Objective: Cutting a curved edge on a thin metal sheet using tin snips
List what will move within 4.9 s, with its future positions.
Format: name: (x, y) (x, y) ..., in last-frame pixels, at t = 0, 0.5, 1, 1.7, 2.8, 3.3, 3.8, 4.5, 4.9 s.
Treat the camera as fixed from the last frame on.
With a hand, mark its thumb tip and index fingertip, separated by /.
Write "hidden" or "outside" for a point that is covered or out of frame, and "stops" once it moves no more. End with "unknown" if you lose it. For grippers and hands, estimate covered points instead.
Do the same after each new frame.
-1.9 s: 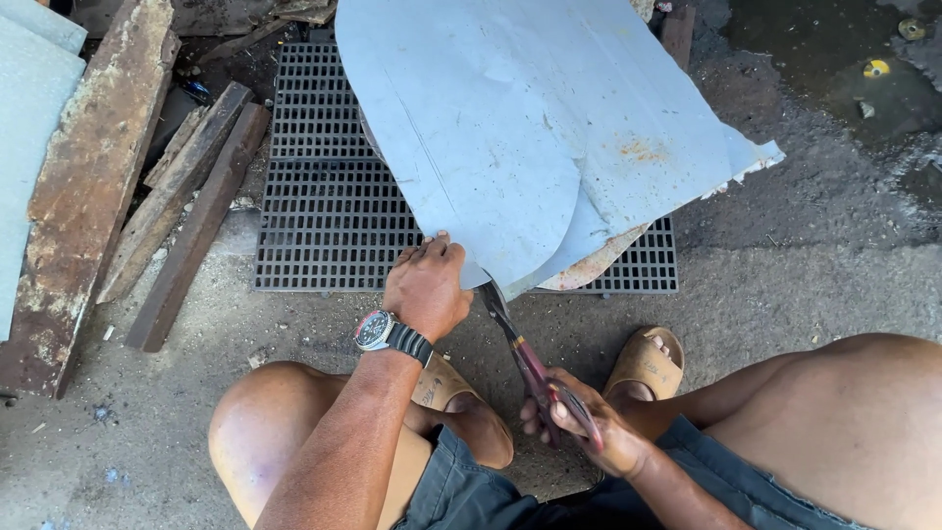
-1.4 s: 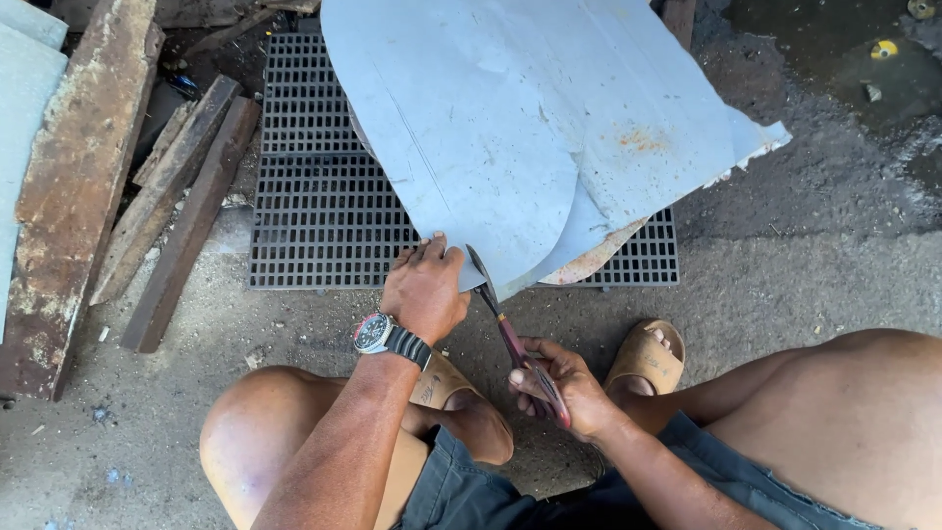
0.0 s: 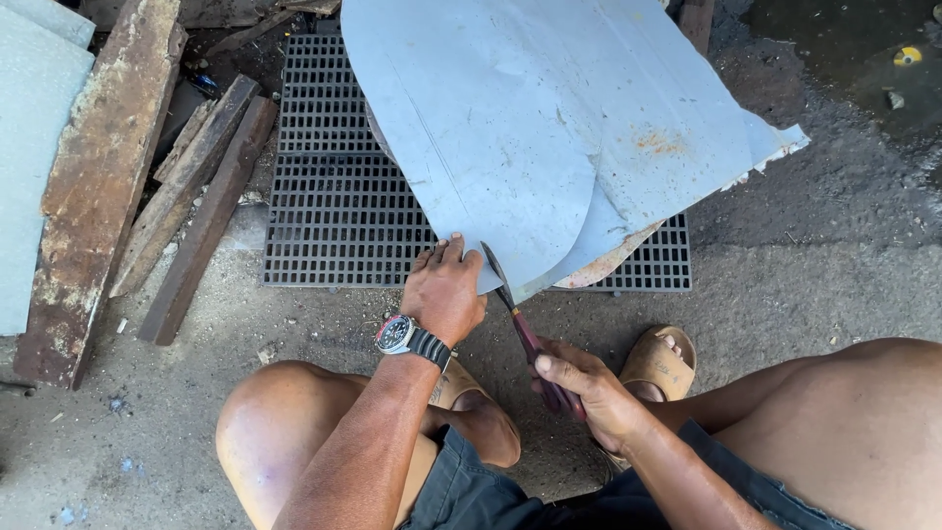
red-handled tin snips: (525, 334) (527, 333) (529, 332) (528, 322) (520, 315) (521, 314) (520, 321) stops
left hand: (475, 296)/(467, 259) (477, 298)/(470, 263) (477, 297)/(470, 264) (481, 288)/(471, 265) (545, 321)/(532, 323) (544, 329)/(540, 320) (494, 300)/(461, 228) (468, 279)/(460, 249) (467, 277)/(459, 248)
right hand: (545, 362)/(528, 345) (546, 366)/(527, 345) (546, 375)/(535, 342) (544, 353)/(537, 331) (554, 353)/(536, 331) (537, 353)/(532, 336) (534, 356)/(530, 338) (534, 363)/(530, 337) (564, 367)/(541, 335)

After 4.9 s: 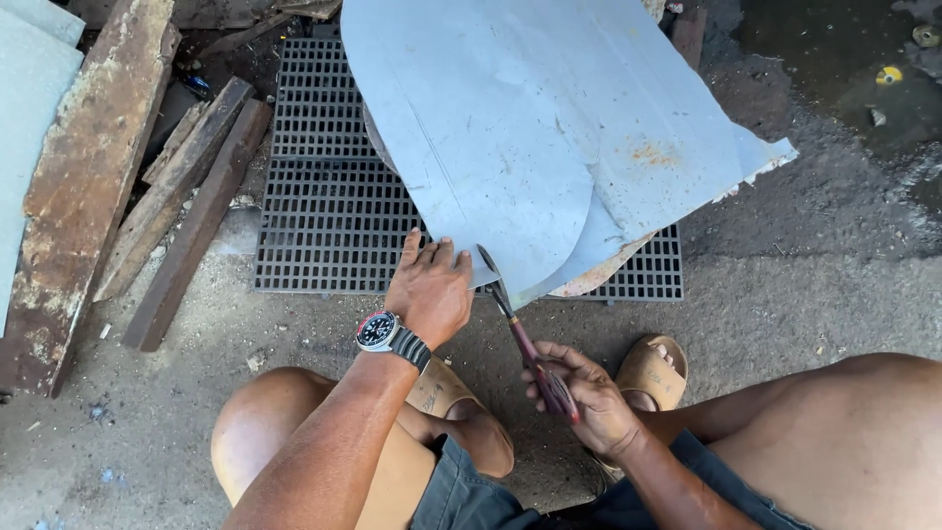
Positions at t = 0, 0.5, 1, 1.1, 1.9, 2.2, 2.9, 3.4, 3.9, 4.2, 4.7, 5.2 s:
red-handled tin snips: (521, 337) (521, 320) (513, 314) (516, 315) (518, 313) (519, 316) (516, 314) (516, 317) (512, 337) (511, 333) (512, 334) (514, 340)
large pale blue metal sheet: (546, 118) (551, 112) (556, 110) (556, 110) (556, 110) (556, 110) (546, 95) (542, 95) (520, 97) (523, 110) (525, 114) (517, 116)
left hand: (465, 285)/(457, 255) (466, 282)/(461, 255) (514, 332)/(488, 328) (534, 338)/(538, 346) (537, 337)/(540, 335) (538, 340)/(542, 336) (430, 187)/(438, 195) (434, 193)/(447, 193) (423, 236)/(433, 251) (433, 240)/(448, 257) (435, 239)/(441, 271) (489, 352)/(463, 281)
right hand: (561, 378)/(538, 345) (529, 355)/(529, 334) (529, 359)/(525, 331) (533, 351)/(527, 332) (535, 347)/(525, 334) (535, 349)/(527, 337) (529, 354)/(523, 329) (531, 382)/(526, 348) (526, 392)/(530, 354) (524, 390)/(530, 349) (523, 390)/(527, 345) (530, 401)/(528, 353)

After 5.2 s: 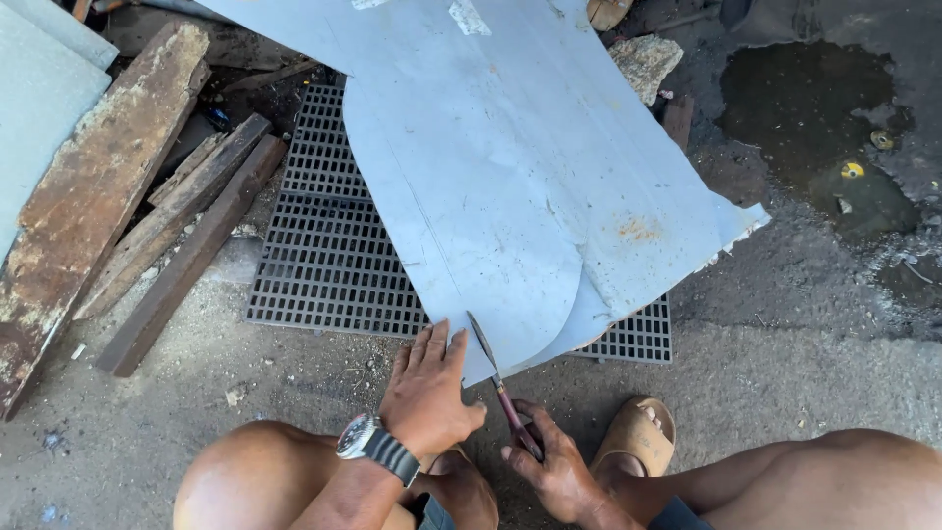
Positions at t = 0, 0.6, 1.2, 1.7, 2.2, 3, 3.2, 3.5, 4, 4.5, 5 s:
left hand: (476, 402)/(458, 327) (468, 377)/(459, 324) (481, 387)/(463, 327) (479, 379)/(462, 326) (489, 367)/(463, 334) (498, 395)/(464, 374) (533, 414)/(521, 405) (536, 416)/(540, 406) (535, 413)/(539, 404) (485, 376)/(480, 341) (448, 314)/(460, 333)
right hand: (513, 457)/(515, 406) (521, 456)/(522, 406) (520, 457)/(521, 407) (543, 432)/(526, 409) (537, 442)/(521, 409) (517, 436)/(514, 399) (532, 435)/(515, 393) (523, 429)/(516, 396) (526, 424)/(513, 403) (513, 429)/(512, 400) (515, 429)/(514, 399)

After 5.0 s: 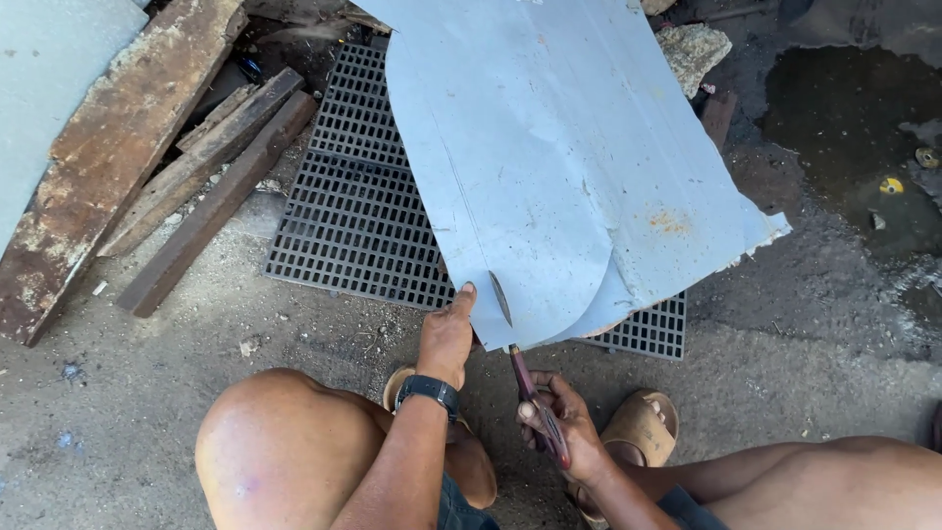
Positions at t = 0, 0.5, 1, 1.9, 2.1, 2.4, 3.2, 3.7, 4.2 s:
left hand: (468, 289)/(476, 310) (471, 294)/(477, 302) (477, 365)/(497, 364) (561, 409)/(552, 390) (560, 409)/(550, 390) (564, 405)/(546, 387) (481, 381)/(457, 324) (468, 325)/(473, 265) (473, 323)/(473, 268)
right hand: (524, 409)/(525, 380) (526, 404)/(520, 387) (528, 410)/(529, 380) (585, 394)/(539, 390) (586, 395)/(536, 390) (575, 397)/(535, 390) (554, 397)/(534, 394) (559, 398)/(539, 394) (554, 418)/(546, 388)

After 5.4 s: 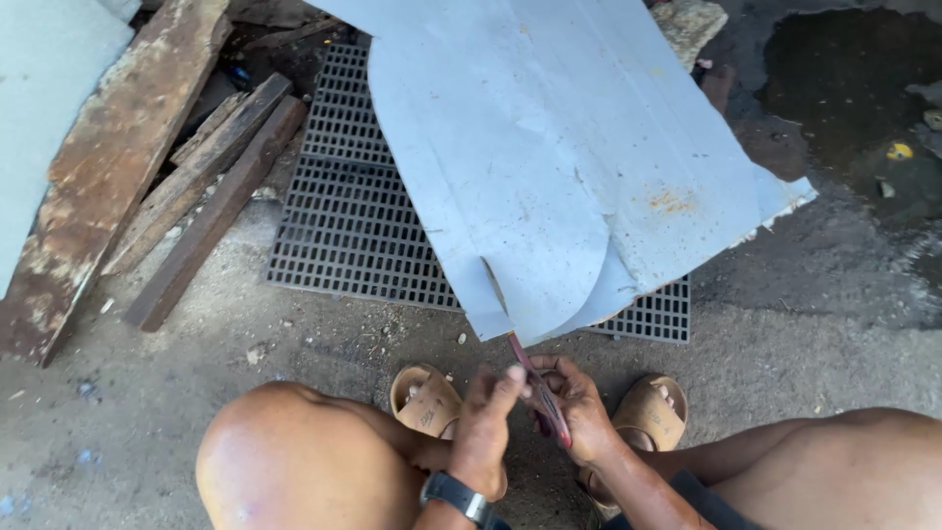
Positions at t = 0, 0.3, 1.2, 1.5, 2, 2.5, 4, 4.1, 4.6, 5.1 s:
left hand: (515, 374)/(504, 369) (534, 373)/(541, 378) (503, 374)/(478, 338) (467, 332)/(449, 261) (467, 310)/(463, 256) (473, 308)/(464, 258) (553, 370)/(541, 358) (554, 371)/(540, 358) (475, 370)/(443, 317) (454, 299)/(455, 243)
right hand: (533, 388)/(528, 366) (539, 395)/(531, 373) (548, 376)/(535, 378) (551, 372)/(537, 379) (591, 373)/(546, 363) (550, 367)/(538, 349) (568, 353)/(532, 367) (564, 357)/(536, 369) (559, 354)/(537, 361) (568, 353)/(537, 357)

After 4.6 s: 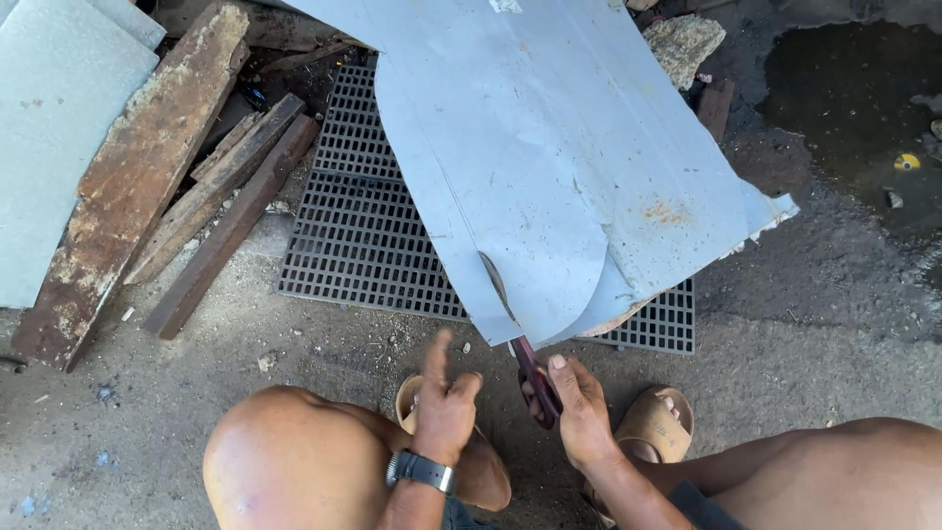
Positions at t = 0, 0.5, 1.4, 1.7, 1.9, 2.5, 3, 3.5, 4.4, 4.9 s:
left hand: (475, 379)/(444, 326) (456, 309)/(456, 254) (468, 305)/(459, 259) (473, 306)/(462, 261) (473, 308)/(461, 263) (504, 350)/(498, 347) (556, 359)/(542, 346) (559, 364)/(540, 348) (458, 292)/(452, 245) (460, 288)/(453, 249)
right hand: (558, 363)/(537, 371) (567, 362)/(537, 366) (543, 374)/(548, 365) (537, 365)/(531, 357) (533, 355)/(530, 347) (533, 358)/(529, 342) (568, 352)/(536, 345) (569, 354)/(545, 351) (546, 369)/(527, 339) (540, 363)/(533, 342)

